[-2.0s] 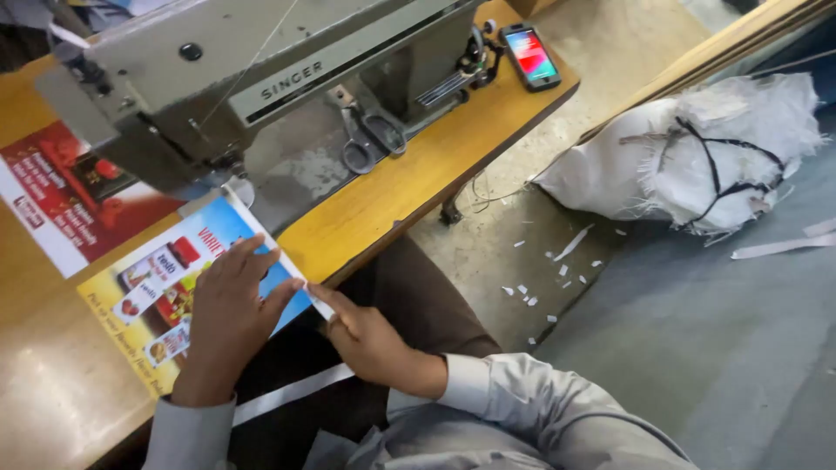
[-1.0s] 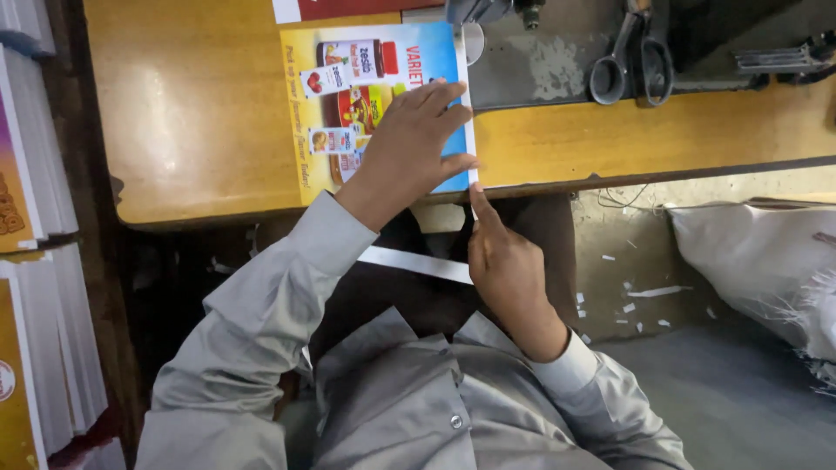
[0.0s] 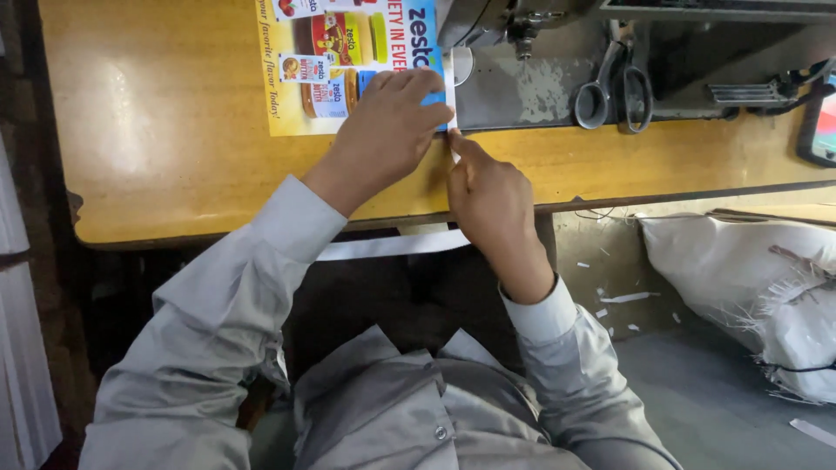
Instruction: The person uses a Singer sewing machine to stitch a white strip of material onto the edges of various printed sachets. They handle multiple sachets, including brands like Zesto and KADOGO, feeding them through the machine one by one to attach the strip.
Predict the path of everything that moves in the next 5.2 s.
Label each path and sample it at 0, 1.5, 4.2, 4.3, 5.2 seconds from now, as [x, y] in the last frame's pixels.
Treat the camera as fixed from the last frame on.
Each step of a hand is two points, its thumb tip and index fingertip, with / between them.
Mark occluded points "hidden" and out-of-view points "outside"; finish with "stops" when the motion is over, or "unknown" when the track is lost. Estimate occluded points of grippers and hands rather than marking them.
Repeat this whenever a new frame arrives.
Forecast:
white binding strip: [453, 131] [462, 142] [463, 159] [461, 151] [477, 177]
right hand: [462, 166]/[453, 135] [468, 200]/[461, 164] [470, 209]/[463, 177] [471, 207]/[465, 176] [481, 237]/[491, 193]

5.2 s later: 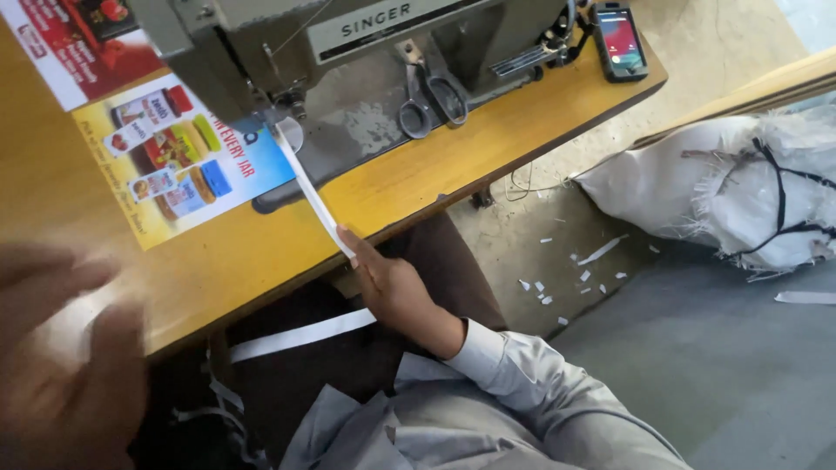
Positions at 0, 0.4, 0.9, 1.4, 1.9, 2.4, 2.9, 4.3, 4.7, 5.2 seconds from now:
white binding strip: [327, 219] [328, 218] [334, 226] [326, 230] [328, 233] [320, 230] [317, 218] [320, 231] [315, 238] [322, 238]
right hand: [356, 266]/[346, 227] [365, 268]/[344, 230] [362, 273]/[343, 234] [365, 280]/[343, 246] [362, 285]/[340, 250] [359, 286]/[334, 258] [356, 275]/[333, 245] [358, 289]/[339, 259] [355, 295]/[335, 262] [357, 295]/[344, 260]

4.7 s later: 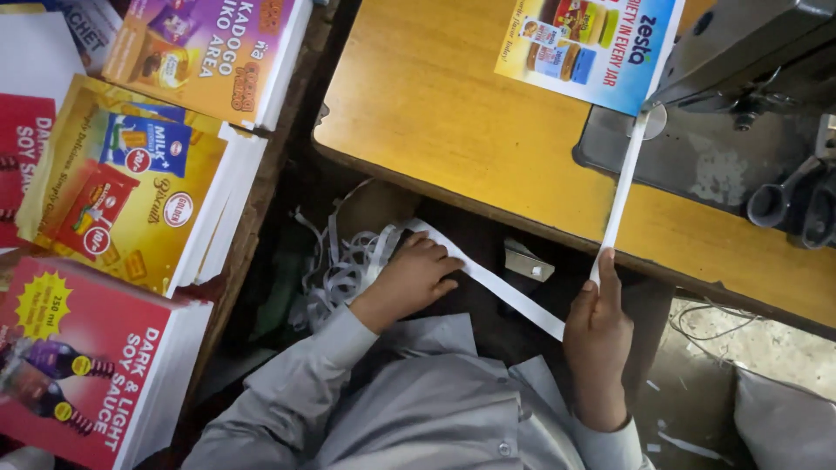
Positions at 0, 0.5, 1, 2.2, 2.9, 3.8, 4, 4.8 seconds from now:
white binding strip: [614, 219] [614, 224] [616, 222] [631, 200] [619, 239] [616, 236] [616, 238] [618, 215]
purple KADOGO printed sheet: [206, 46] [206, 46] [212, 36] [525, 182] [519, 184] [522, 178] [521, 177] [530, 147]
left hand: [458, 286]/[462, 264] [383, 172]/[374, 160] [279, 93]/[258, 82] [627, 260]/[602, 244] [615, 215]/[618, 199] [619, 221]/[627, 191] [616, 226]/[624, 192] [622, 204]/[628, 180]
right hand: [593, 288]/[606, 251] [593, 289]/[607, 255] [591, 292]/[608, 258] [614, 288]/[613, 255] [607, 291]/[620, 255] [593, 293]/[609, 258] [593, 294]/[610, 257] [609, 266]/[620, 226]

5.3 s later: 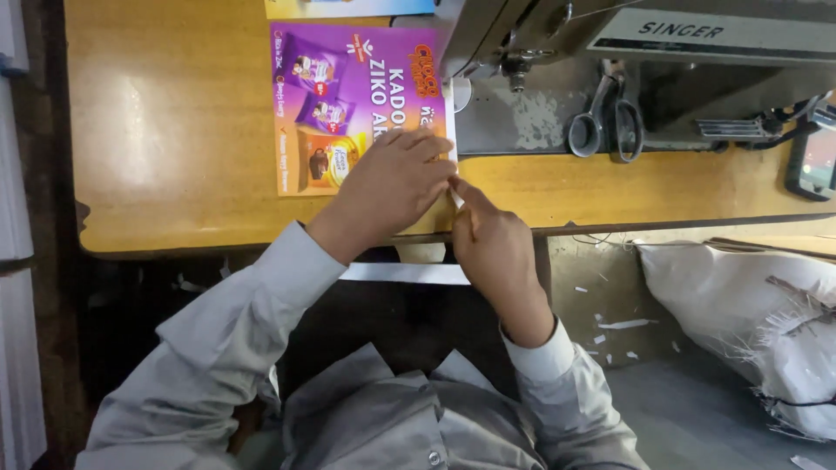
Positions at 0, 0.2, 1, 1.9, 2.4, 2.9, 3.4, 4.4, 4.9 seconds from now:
white binding strip: [455, 176] [453, 170] [458, 188] [452, 198] [456, 220] [459, 213] [450, 205] [448, 204] [448, 228]
purple KADOGO printed sheet: [361, 110] [359, 88] [360, 84] [357, 96] [359, 101] [359, 90] [358, 70] stops
yellow Golden Biscuits printed sheet: outside outside outside outside outside outside outside outside [280, 188]
left hand: [453, 184]/[452, 173] [449, 165]/[447, 161] [432, 160]/[459, 152] [450, 165]/[437, 173] [466, 179]/[452, 152] [463, 176]/[462, 150] [442, 280]/[450, 259] outside [370, 213]/[366, 210]
right hand: [467, 213]/[451, 181] [466, 190]/[450, 162] [463, 223]/[463, 184] [458, 259]/[458, 217] [461, 279]/[464, 238] [457, 282]/[463, 241] [456, 285]/[459, 248] [456, 291]/[453, 254] [456, 301]/[451, 258]

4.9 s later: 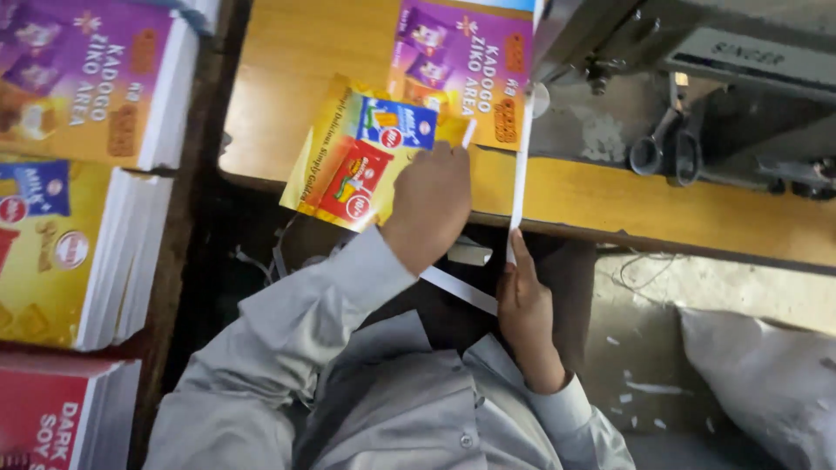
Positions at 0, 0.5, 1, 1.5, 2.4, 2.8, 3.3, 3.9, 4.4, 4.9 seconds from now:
white binding strip: [517, 202] [521, 209] [519, 204] [517, 207] [522, 173] [523, 173] [532, 175] [532, 189] stops
yellow Golden Biscuits printed sheet: [372, 157] [376, 166] [384, 165] [383, 167] [394, 145] [399, 140] [404, 137] [430, 178] [440, 176] [442, 170]
left hand: [453, 179]/[449, 176] [492, 158]/[496, 145] [533, 182]/[533, 146] [524, 187]/[521, 157] [523, 156]/[518, 134] [527, 147]/[524, 119] [493, 208]/[506, 147] [507, 245]/[515, 210] [508, 253]/[518, 216] [518, 245]/[521, 207]
right hand: [513, 269]/[516, 230] [522, 267]/[521, 228] [513, 270]/[512, 230] [511, 268]/[510, 227] [516, 233]/[523, 195] [515, 227]/[526, 193] [522, 240]/[533, 205] [533, 239]/[533, 209] stops

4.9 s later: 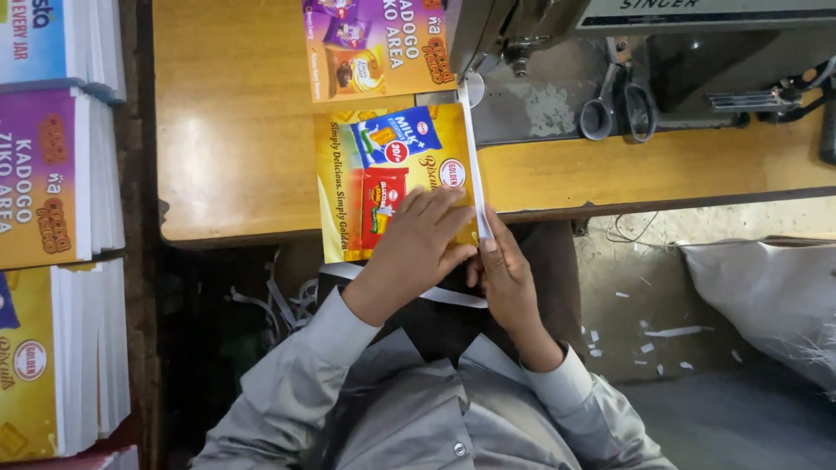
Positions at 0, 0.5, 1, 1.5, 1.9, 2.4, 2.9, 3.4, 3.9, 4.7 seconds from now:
white binding strip: [479, 196] [477, 193] [478, 193] [474, 181] [475, 173] [473, 174] [471, 175] [470, 163] [466, 131] [478, 163]
yellow Golden Biscuits printed sheet: [395, 183] [395, 180] [394, 180] [393, 178] [392, 171] [389, 159] [388, 137] [385, 109] [380, 75] [395, 73]
left hand: [479, 251]/[474, 211] [468, 190]/[468, 167] [470, 185]/[478, 156] [486, 185]/[473, 153] [483, 177]/[472, 149] [478, 176]/[471, 146] [477, 183]/[472, 158] [471, 176]/[468, 166] [464, 141]/[454, 135] [476, 148]/[475, 135]
right hand: [492, 240]/[488, 205] [491, 244]/[487, 206] [486, 245]/[486, 207] [479, 252]/[476, 212] [479, 249]/[480, 205] [484, 256]/[476, 215] [482, 236]/[473, 199] [480, 209]/[470, 175] [478, 166]/[468, 146] [486, 225]/[484, 184]

